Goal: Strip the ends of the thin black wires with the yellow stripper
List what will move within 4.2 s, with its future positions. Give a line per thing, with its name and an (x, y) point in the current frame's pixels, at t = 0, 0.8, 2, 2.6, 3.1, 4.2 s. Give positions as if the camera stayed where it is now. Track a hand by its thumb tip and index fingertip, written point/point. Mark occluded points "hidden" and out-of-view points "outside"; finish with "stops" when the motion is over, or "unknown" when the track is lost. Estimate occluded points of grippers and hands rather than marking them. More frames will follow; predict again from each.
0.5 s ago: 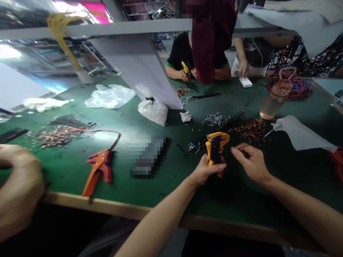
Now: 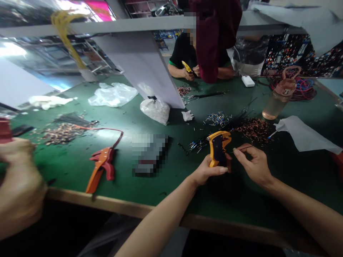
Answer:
yellow and navy wire stripper: (218, 149) (218, 149) (217, 143) (206, 139) (220, 145) (224, 148)
thin black wire with blue sleeve: (252, 146) (261, 146) (237, 162) (257, 139) (262, 147) (256, 158)
left hand: (228, 171)/(231, 160) (229, 168)/(230, 155) (216, 156)/(233, 156) (213, 156)/(222, 149) (224, 166)/(234, 160) (234, 167)/(226, 171)
right hand: (235, 149)/(232, 156) (241, 146)/(241, 155) (218, 176)/(219, 179) (242, 144)/(244, 152) (241, 144)/(238, 149) (235, 151)/(232, 157)

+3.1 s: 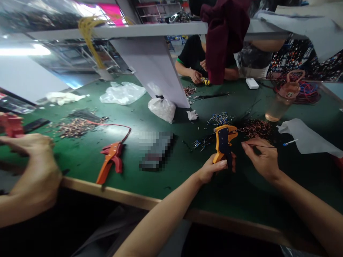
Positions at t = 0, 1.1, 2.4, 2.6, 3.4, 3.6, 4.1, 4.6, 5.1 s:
yellow and navy wire stripper: (223, 143) (226, 147) (218, 142) (212, 137) (205, 135) (205, 134) (213, 138) (230, 149) (236, 157)
thin black wire with blue sleeve: (263, 146) (257, 157) (250, 146) (252, 140) (249, 141) (261, 129) (270, 146) (278, 162) (283, 162)
left hand: (227, 163)/(236, 158) (236, 164)/(228, 169) (226, 162)/(232, 152) (223, 156)/(227, 146) (217, 151)/(220, 143) (217, 150)/(220, 143) (224, 156)/(227, 146) (232, 171)/(241, 160) (231, 175)/(244, 166)
right hand: (244, 143)/(241, 148) (237, 150)/(234, 156) (234, 149)/(232, 152) (242, 142)/(238, 139) (238, 147)/(239, 149) (252, 133)/(248, 134) (261, 143)/(258, 140) (268, 156)/(259, 155) (282, 157)/(271, 158)

